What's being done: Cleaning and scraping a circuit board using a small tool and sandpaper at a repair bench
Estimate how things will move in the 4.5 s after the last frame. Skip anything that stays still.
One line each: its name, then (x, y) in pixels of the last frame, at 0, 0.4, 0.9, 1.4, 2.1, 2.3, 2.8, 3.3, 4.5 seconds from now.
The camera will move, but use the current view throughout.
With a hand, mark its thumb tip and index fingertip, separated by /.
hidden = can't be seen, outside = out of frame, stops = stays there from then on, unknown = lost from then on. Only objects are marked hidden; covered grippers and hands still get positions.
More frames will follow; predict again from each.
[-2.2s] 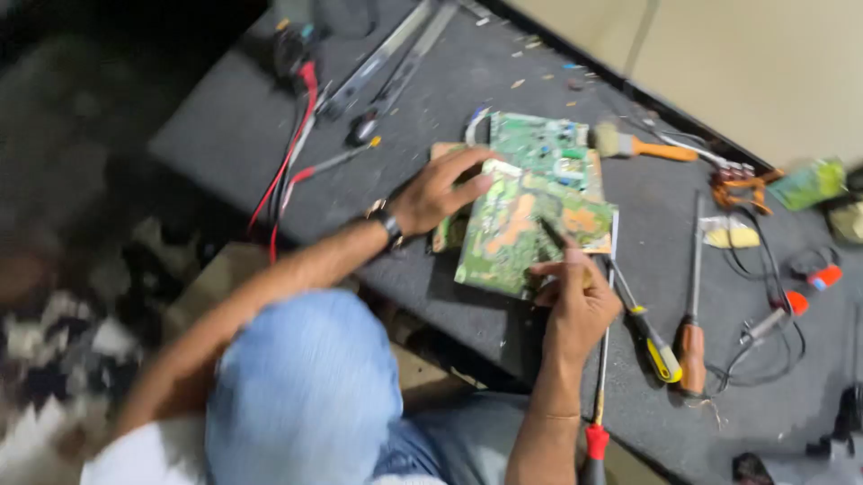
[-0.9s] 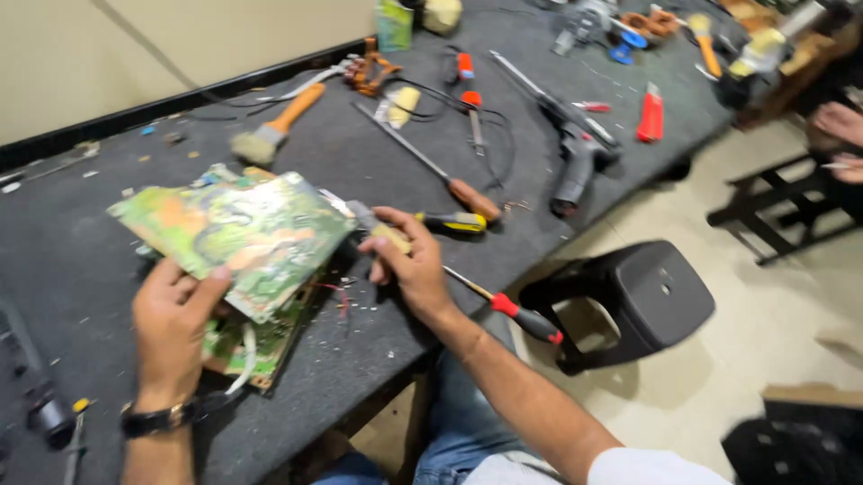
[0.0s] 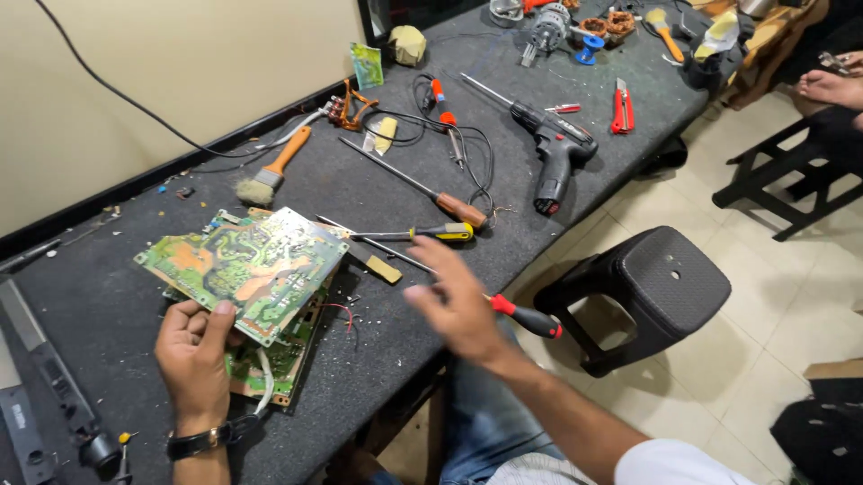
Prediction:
scraper blade with yellow taped handle: (374, 263) (374, 263) (374, 263) (374, 263) (386, 246) (386, 250) stops
right hand: (410, 294)/(407, 250) (659, 210)/(655, 203) (730, 75)/(718, 85) (436, 220)/(430, 221) (399, 257)/(399, 255) (397, 257)/(396, 249) (396, 260)/(394, 243) (392, 268)/(391, 251) (391, 270)/(389, 254)

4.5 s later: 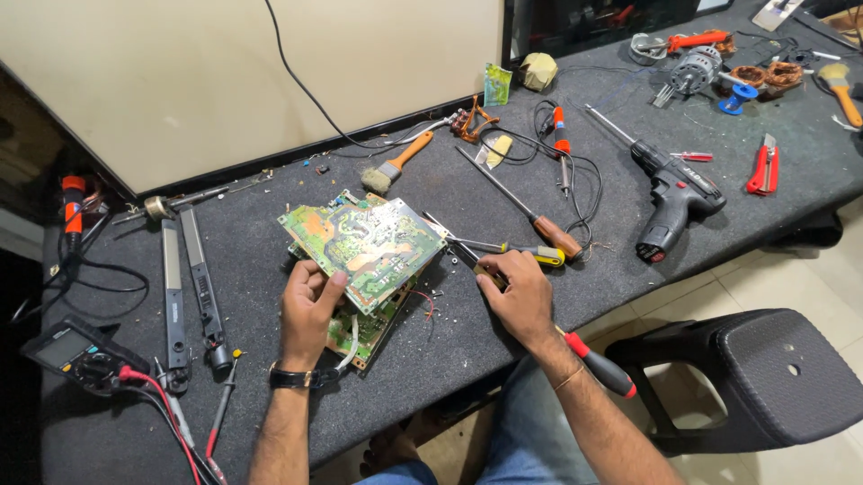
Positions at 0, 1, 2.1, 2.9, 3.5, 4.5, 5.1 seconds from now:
green circuit board with copper patches: (367, 245) (387, 267) (324, 260) (327, 272) (327, 276) (285, 243) (323, 286)
scraper blade with yellow taped handle: (475, 263) (473, 265) (481, 258) (486, 256) stops
left hand: (342, 273)/(333, 269) (366, 302)/(351, 289) (289, 286)/(281, 279) (308, 307)/(301, 269) (326, 308)/(339, 299) (342, 294)/(369, 288) (348, 284)/(404, 285)
right hand: (477, 276)/(479, 261) (481, 273)/(478, 266) (488, 267)/(487, 260) (489, 266)/(500, 233) (489, 269)/(502, 234) (489, 269)/(489, 254) (491, 268)/(490, 253)

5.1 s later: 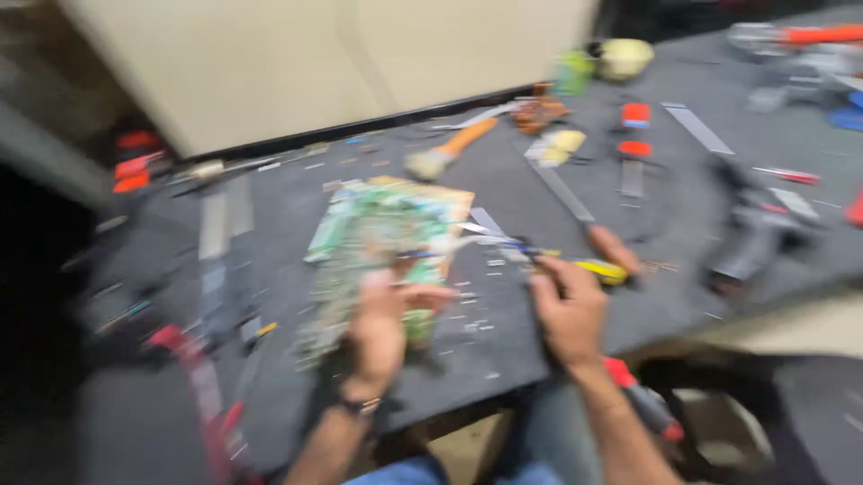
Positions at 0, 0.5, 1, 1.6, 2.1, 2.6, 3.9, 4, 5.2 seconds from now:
green circuit board with copper patches: (361, 276) (350, 253) (353, 257) (356, 260) (382, 248) (368, 217) (370, 210) (366, 215) (371, 232)
scraper blade with yellow taped handle: (539, 260) (547, 270) (547, 267) (541, 265) (540, 259) (554, 262) (404, 158) (402, 152) (421, 192)
left hand: (387, 277)/(443, 284) (477, 329)/(483, 282) unknown
right hand: (539, 276)/(539, 260) (543, 273)/(542, 260) (547, 274)/(543, 267) (540, 268)/(541, 268) (540, 262)/(540, 261) (554, 268)/(555, 261) (408, 168)/(403, 160) (407, 168)/(405, 151) (406, 191)/(399, 188)

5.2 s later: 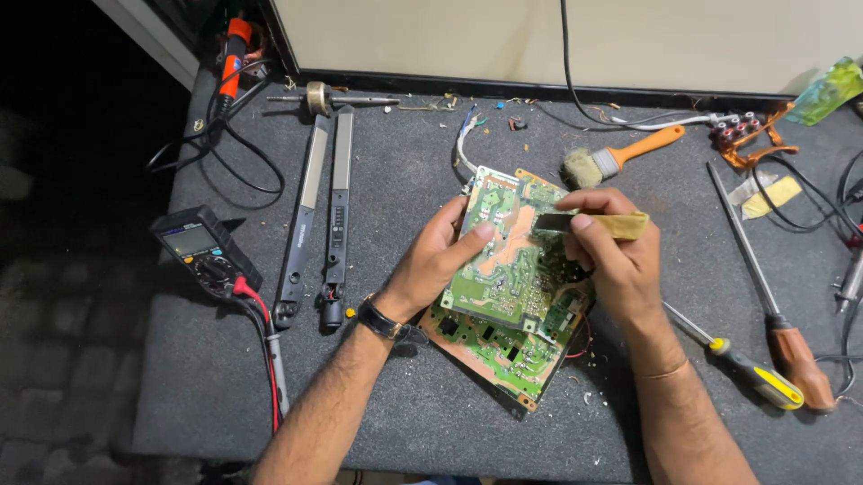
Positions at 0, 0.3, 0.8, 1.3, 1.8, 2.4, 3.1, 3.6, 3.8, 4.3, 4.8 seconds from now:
green circuit board with copper patches: (507, 252) (506, 252) (512, 280) (520, 285) stops
left hand: (486, 224)/(496, 205) (486, 227)/(497, 214) (497, 246)/(521, 221) (506, 246)/(515, 242) (507, 247)/(521, 235) (507, 244)/(513, 250) (509, 246)/(514, 258) (506, 245)/(514, 256) stops
right hand: (575, 218)/(561, 206) (567, 204)/(558, 200) (575, 211)/(569, 209) (572, 209)/(566, 209) (568, 212)/(561, 211) stops

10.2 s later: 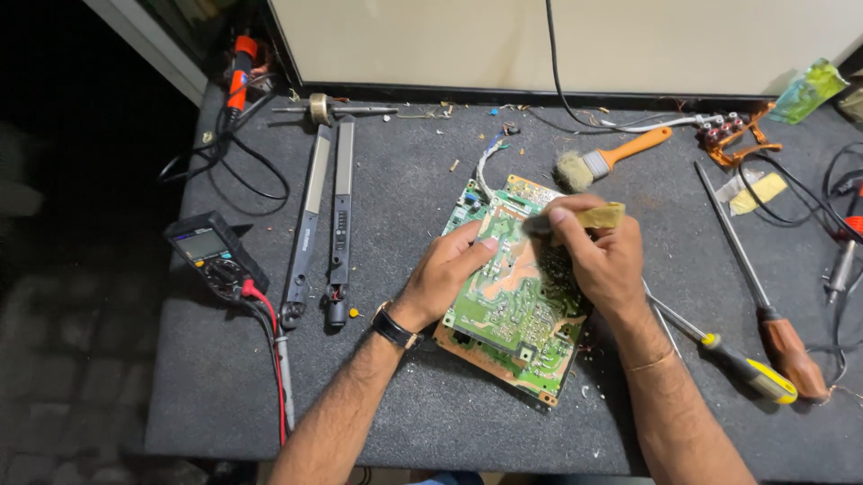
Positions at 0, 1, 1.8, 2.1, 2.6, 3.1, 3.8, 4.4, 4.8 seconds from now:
left hand: (491, 239)/(502, 246) (493, 241)/(471, 253) (492, 242)/(497, 247) (488, 241)/(492, 251) (490, 238)/(494, 252) (486, 239)/(491, 250) (489, 239)/(469, 255) (492, 238)/(491, 250) (490, 239)/(497, 246)
right hand: (551, 208)/(544, 207) (565, 194)/(562, 192) (551, 208)/(547, 207) (546, 212)/(542, 210) (548, 211)/(543, 210) (549, 208)/(546, 204) stops

